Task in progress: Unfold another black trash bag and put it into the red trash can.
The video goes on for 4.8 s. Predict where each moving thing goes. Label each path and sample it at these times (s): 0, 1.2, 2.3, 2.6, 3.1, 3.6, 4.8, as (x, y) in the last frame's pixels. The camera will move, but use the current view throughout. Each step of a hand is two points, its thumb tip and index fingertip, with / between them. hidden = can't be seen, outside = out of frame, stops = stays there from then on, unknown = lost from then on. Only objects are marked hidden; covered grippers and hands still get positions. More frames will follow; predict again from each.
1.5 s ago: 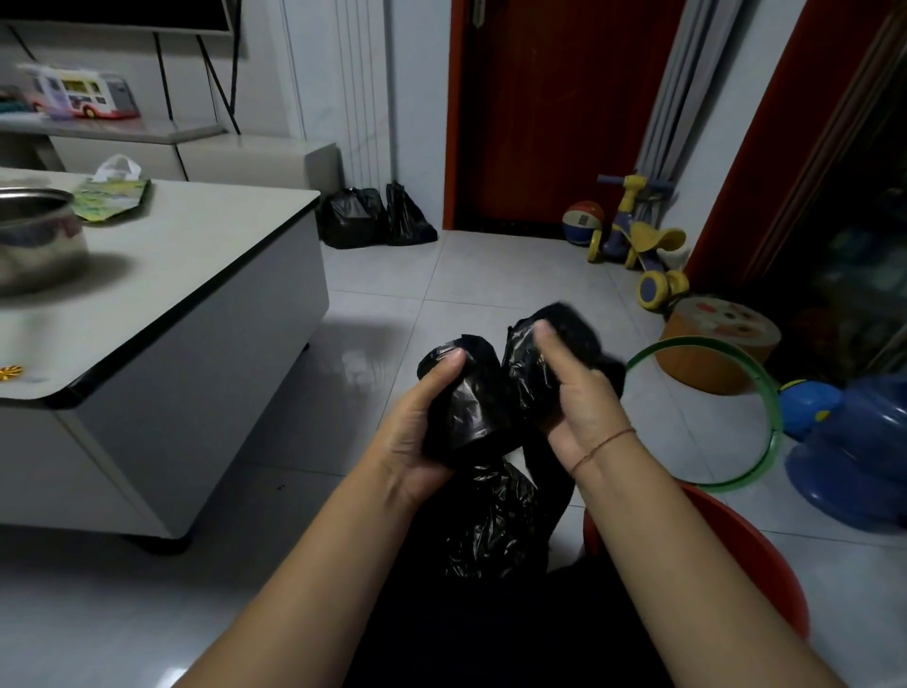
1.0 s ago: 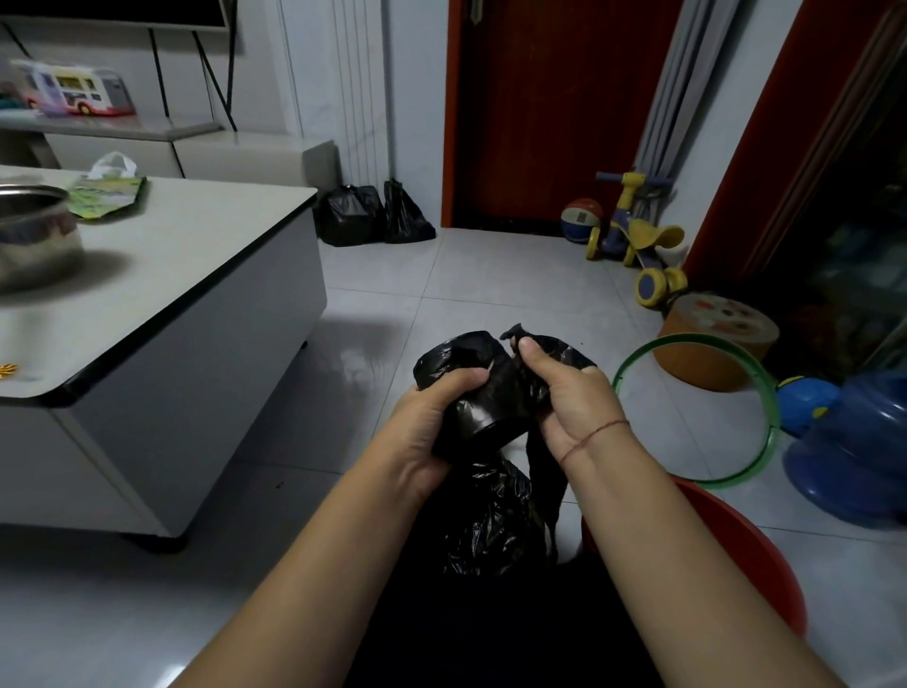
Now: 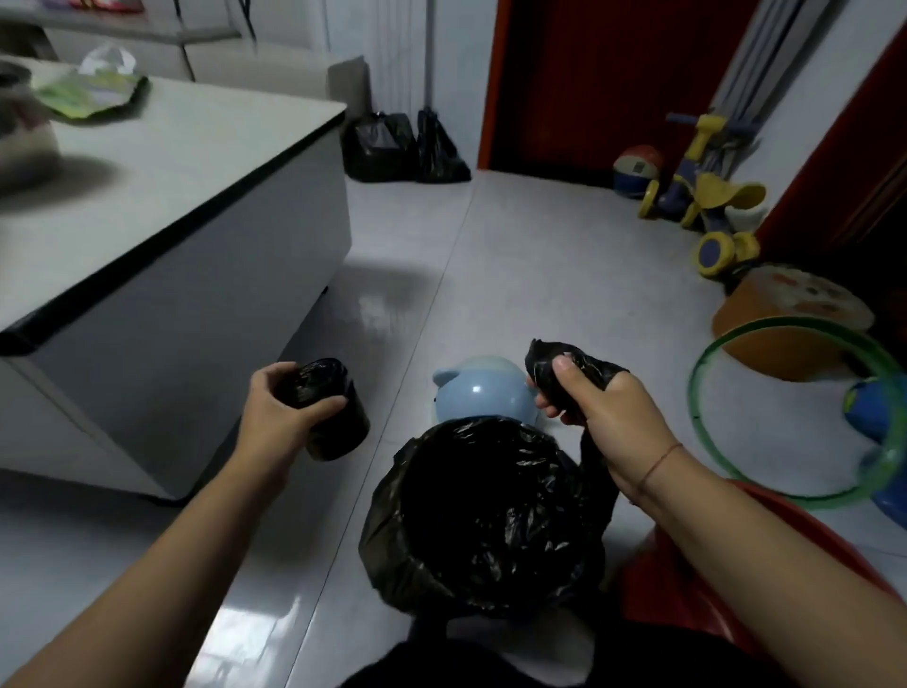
roll of black trash bags: (329, 407) (321, 550) stops
black trash bag: (581, 397) (564, 367) (594, 345) (612, 325) (634, 313) (655, 349) (653, 346)
left hand: (344, 401)/(301, 365) (459, 364)/(434, 332) (574, 303)/(589, 326) (565, 248)/(604, 267) (629, 338)/(641, 302) (650, 308)/(622, 308) (624, 311)/(632, 325)
right hand: (558, 353)/(530, 381) (580, 291)/(529, 346) (742, 256)/(659, 272) (643, 345)/(609, 365) (695, 267)/(705, 281) (781, 234)/(690, 205) (786, 309)/(795, 284)

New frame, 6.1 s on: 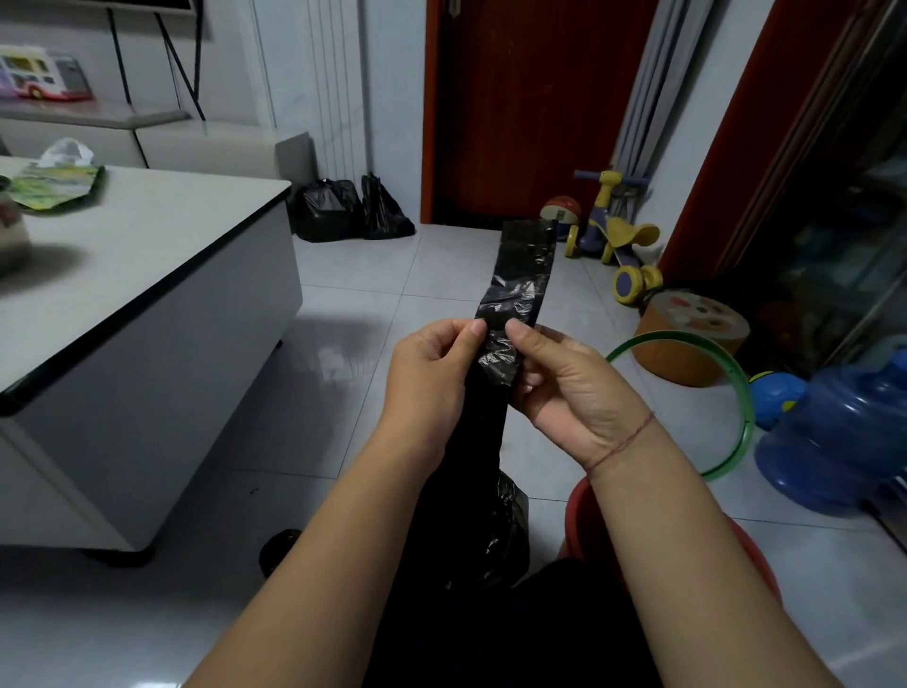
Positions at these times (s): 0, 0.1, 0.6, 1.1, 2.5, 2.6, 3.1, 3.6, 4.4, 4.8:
black trash bag: (492, 372) (494, 375) (497, 377) (493, 384) (493, 407) (496, 408) (497, 413) (490, 413) (468, 349) (481, 374)
left hand: (482, 322)/(501, 330) (485, 324)/(500, 330) (488, 319)/(492, 333) (480, 315)/(483, 331) (522, 335)/(515, 316) (519, 334)/(519, 322) (494, 318)/(506, 335) (494, 315)/(509, 324) (335, 317)/(369, 313) (340, 304)/(369, 322)
right hand: (508, 327)/(487, 317) (504, 325)/(484, 315) (519, 308)/(500, 319) (537, 309)/(517, 324) (522, 321)/(516, 323) (524, 320)/(512, 324) (512, 324)/(499, 329) (501, 331)/(488, 341) (596, 307)/(570, 294) (606, 325)/(599, 323)

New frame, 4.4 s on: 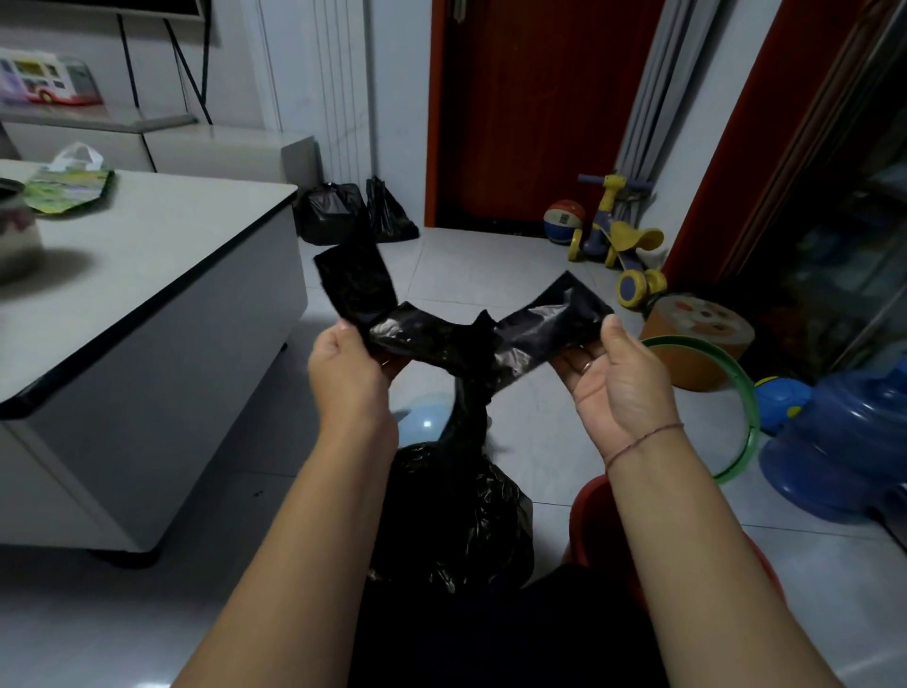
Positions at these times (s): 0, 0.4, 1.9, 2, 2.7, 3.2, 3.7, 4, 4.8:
black trash bag: (475, 355) (487, 380) (525, 435) (523, 435) (485, 431) (490, 422) (462, 369) (471, 369) (471, 376)
left hand: (343, 322)/(376, 319) (349, 310)/(376, 328) (511, 400)/(517, 412) (511, 394)/(516, 404) (471, 328)/(498, 360) (482, 344)/(506, 353) (416, 340)/(434, 340) (451, 334)/(470, 353) (363, 340)/(391, 348)
right hand: (602, 314)/(576, 301) (612, 331)/(604, 329) (655, 303)/(644, 293) (642, 300)/(646, 289) (478, 362)/(479, 361) (497, 348)/(475, 341) (558, 334)/(528, 329) (556, 305)/(515, 333) (617, 342)/(601, 356)

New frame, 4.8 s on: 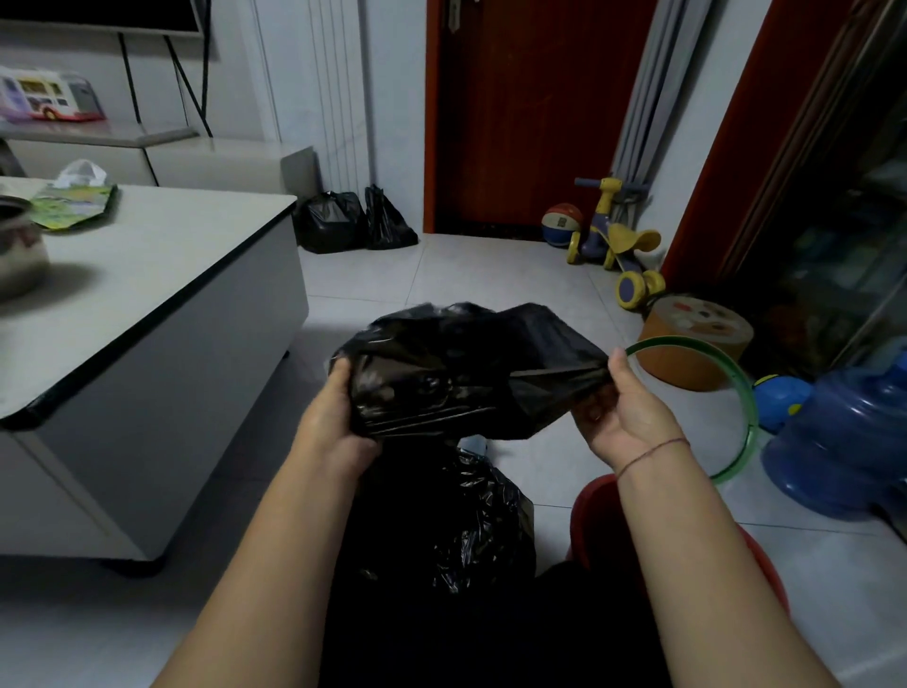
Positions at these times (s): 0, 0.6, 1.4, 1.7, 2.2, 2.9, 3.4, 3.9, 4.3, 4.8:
black trash bag: (468, 380) (444, 419) (475, 425) (470, 418) (477, 396) (515, 405) (717, 517) (714, 585) (697, 586) (689, 579)
left hand: (361, 347)/(390, 353) (330, 348)/(367, 372) (472, 377)/(476, 412) (479, 400)/(460, 421) (390, 388)/(399, 387) (449, 401)/(453, 387) (674, 536)/(675, 476) (666, 572)/(662, 476) (661, 620)/(630, 493) (649, 590)/(629, 470)
right hand: (610, 343)/(595, 357) (518, 426)/(527, 427) (496, 402)/(497, 393) (477, 409)/(482, 413) (582, 372)/(581, 374) (582, 427)/(588, 425) (777, 548)/(770, 517) (778, 607)/(814, 568) (728, 657)/(747, 574) (765, 680)/(762, 670)

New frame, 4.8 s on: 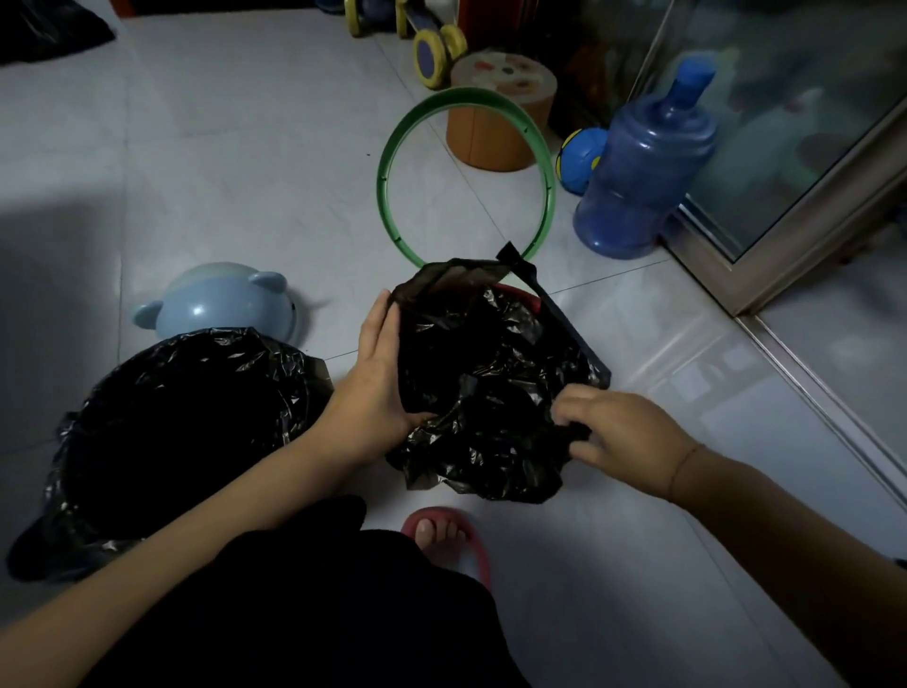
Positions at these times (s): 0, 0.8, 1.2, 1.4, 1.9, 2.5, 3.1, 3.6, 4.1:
black trash bag: (489, 383) (494, 376) (496, 383) (486, 381) (471, 370) (499, 351) (496, 385) (501, 366) (510, 373)
red trash can with green hinged ring: (475, 394) (475, 394) (475, 394) (475, 394) (475, 394) (478, 422) (481, 395) (481, 395) (472, 414)
left hand: (449, 412)/(403, 287) (412, 409)/(413, 383) (384, 440)/(382, 364) (383, 427)/(371, 353) (388, 419)/(365, 334) (390, 412)/(405, 326) (419, 345)/(403, 292) (417, 297)/(410, 309) (406, 312)/(417, 323)
right hand: (565, 442)/(561, 437) (540, 452)/(572, 464) (550, 474)/(575, 473) (552, 464)/(573, 456) (578, 341)/(559, 338) (587, 291)/(574, 325) (575, 343)/(596, 311) (536, 258)/(542, 290) (515, 274)/(526, 303)

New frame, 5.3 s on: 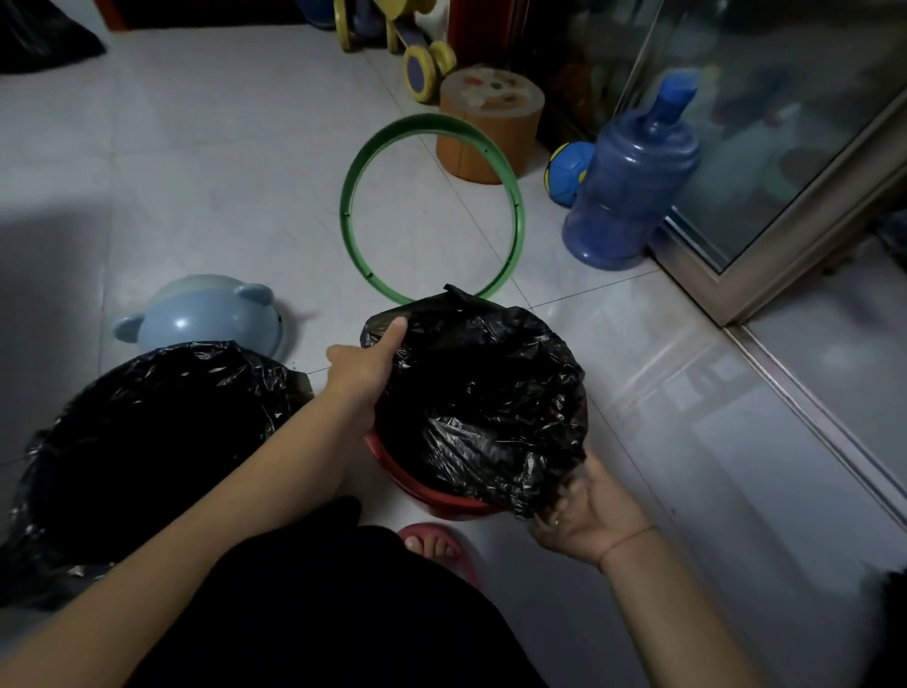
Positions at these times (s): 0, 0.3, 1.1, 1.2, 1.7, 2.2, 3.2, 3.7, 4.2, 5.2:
black trash bag: (485, 400) (481, 390) (496, 396) (497, 400) (502, 399) (500, 399) (502, 398) (497, 385) (517, 395) (515, 389)
red trash can with green hinged ring: (461, 454) (460, 448) (482, 454) (483, 457) (489, 466) (487, 467) (493, 468) (495, 458) (516, 450) (504, 462)
left hand: (404, 314)/(357, 348) (379, 313)/(379, 338) (385, 398)/(397, 404) (387, 399)/(400, 409) (389, 424)/(400, 427) (392, 438)/(402, 431) (393, 443)/(401, 444) (437, 461)/(436, 462) (479, 495)/(481, 510) (439, 455)/(441, 464)
right hand: (565, 431)/(552, 461) (545, 429)/(540, 449) (558, 456)/(550, 454) (559, 462)/(563, 466) (563, 492)/(557, 480) (557, 506)/(559, 495) (552, 499)/(549, 500) (566, 454)/(554, 477) (523, 478)/(497, 501) (562, 483)/(567, 495)

